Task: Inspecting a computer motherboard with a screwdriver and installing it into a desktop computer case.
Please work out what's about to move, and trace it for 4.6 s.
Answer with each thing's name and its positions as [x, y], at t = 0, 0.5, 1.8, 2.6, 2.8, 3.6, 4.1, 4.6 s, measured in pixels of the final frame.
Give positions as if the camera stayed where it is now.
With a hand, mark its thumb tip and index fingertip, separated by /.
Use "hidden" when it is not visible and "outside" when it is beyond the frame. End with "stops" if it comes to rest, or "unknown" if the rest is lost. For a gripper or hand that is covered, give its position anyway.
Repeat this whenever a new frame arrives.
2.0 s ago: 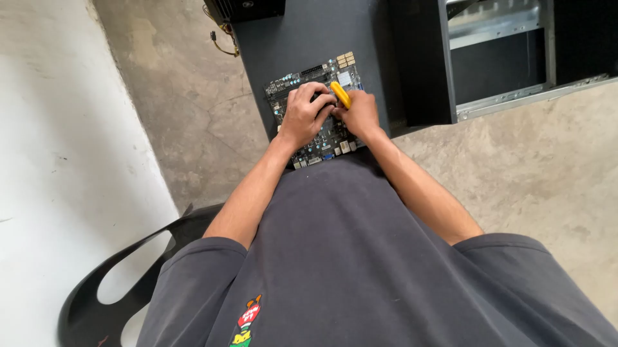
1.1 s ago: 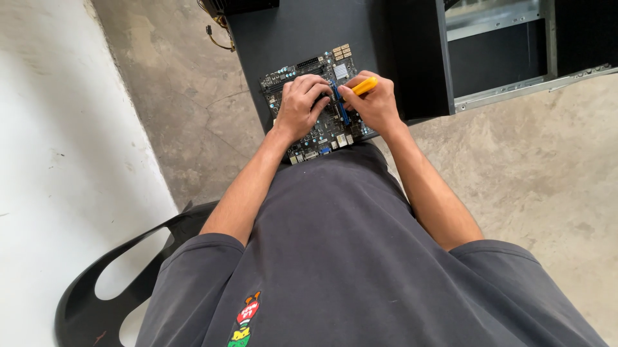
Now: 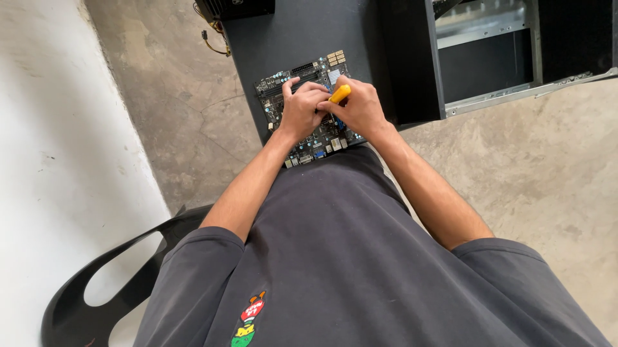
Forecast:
left hand: [332, 105]/[331, 101] [335, 111]/[341, 94] [312, 122]/[316, 87] [327, 116]/[308, 88] [323, 116]/[312, 92] [324, 116]/[310, 95] [324, 117]/[307, 94] [322, 120]/[309, 100]
right hand: [321, 102]/[336, 94] [328, 89]/[353, 85] [328, 112]/[337, 90] [329, 123]/[325, 93] [324, 100]/[331, 105] [324, 103]/[331, 105] [327, 101]/[319, 93] [328, 93]/[335, 100]

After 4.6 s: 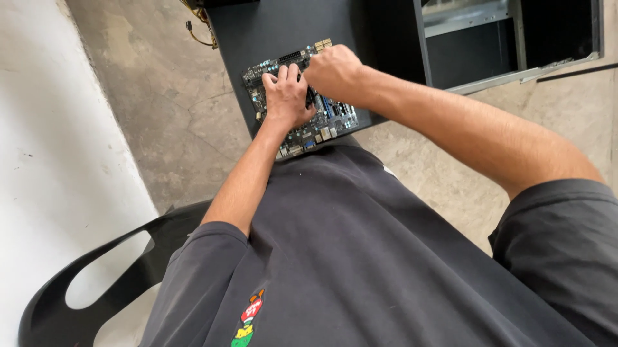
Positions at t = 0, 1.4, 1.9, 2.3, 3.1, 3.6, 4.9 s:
left hand: [313, 107]/[300, 85] [314, 106]/[299, 87] [316, 105]/[301, 77] [315, 105]/[301, 76] [315, 106]/[302, 80] [317, 106]/[302, 72] [317, 105]/[304, 80]
right hand: [319, 76]/[326, 84] [319, 79]/[323, 86] [315, 89]/[309, 82] [316, 83]/[315, 83] [313, 86]/[319, 87] [313, 82]/[308, 83] [313, 97]/[314, 90]

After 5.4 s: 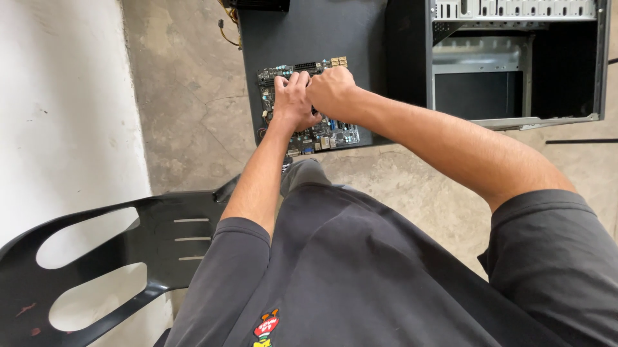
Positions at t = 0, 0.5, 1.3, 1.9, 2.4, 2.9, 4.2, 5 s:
left hand: [315, 116]/[312, 88] [314, 115]/[311, 86] [318, 115]/[310, 83] [316, 116]/[312, 85] [317, 114]/[312, 84] [300, 120]/[298, 67] [276, 104]/[271, 96] [279, 103]/[273, 90]
right hand: [319, 93]/[326, 97] [317, 95]/[320, 94] [321, 109]/[325, 92] [320, 91]/[320, 92] [327, 103]/[322, 92] [370, 101]/[373, 76] [316, 98]/[321, 90] [314, 98]/[322, 91]

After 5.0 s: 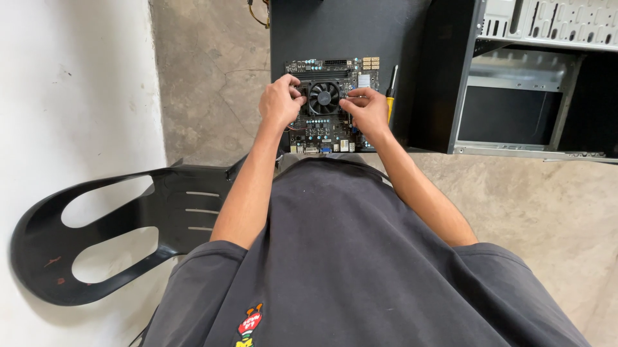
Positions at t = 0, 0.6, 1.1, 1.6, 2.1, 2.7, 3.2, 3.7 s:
left hand: [304, 101]/[300, 86] [307, 102]/[302, 88] [304, 102]/[302, 92] [303, 101]/[301, 91] [304, 97]/[305, 92] [308, 99]/[311, 93] [303, 100]/[308, 93] [299, 94]/[308, 83]
right hand: [341, 101]/[349, 94] [343, 120]/[344, 86] [343, 105]/[342, 91] [346, 86]/[345, 82] [374, 79]/[369, 75] [376, 95]/[370, 92] [345, 88]/[350, 93] [351, 86]/[354, 91]

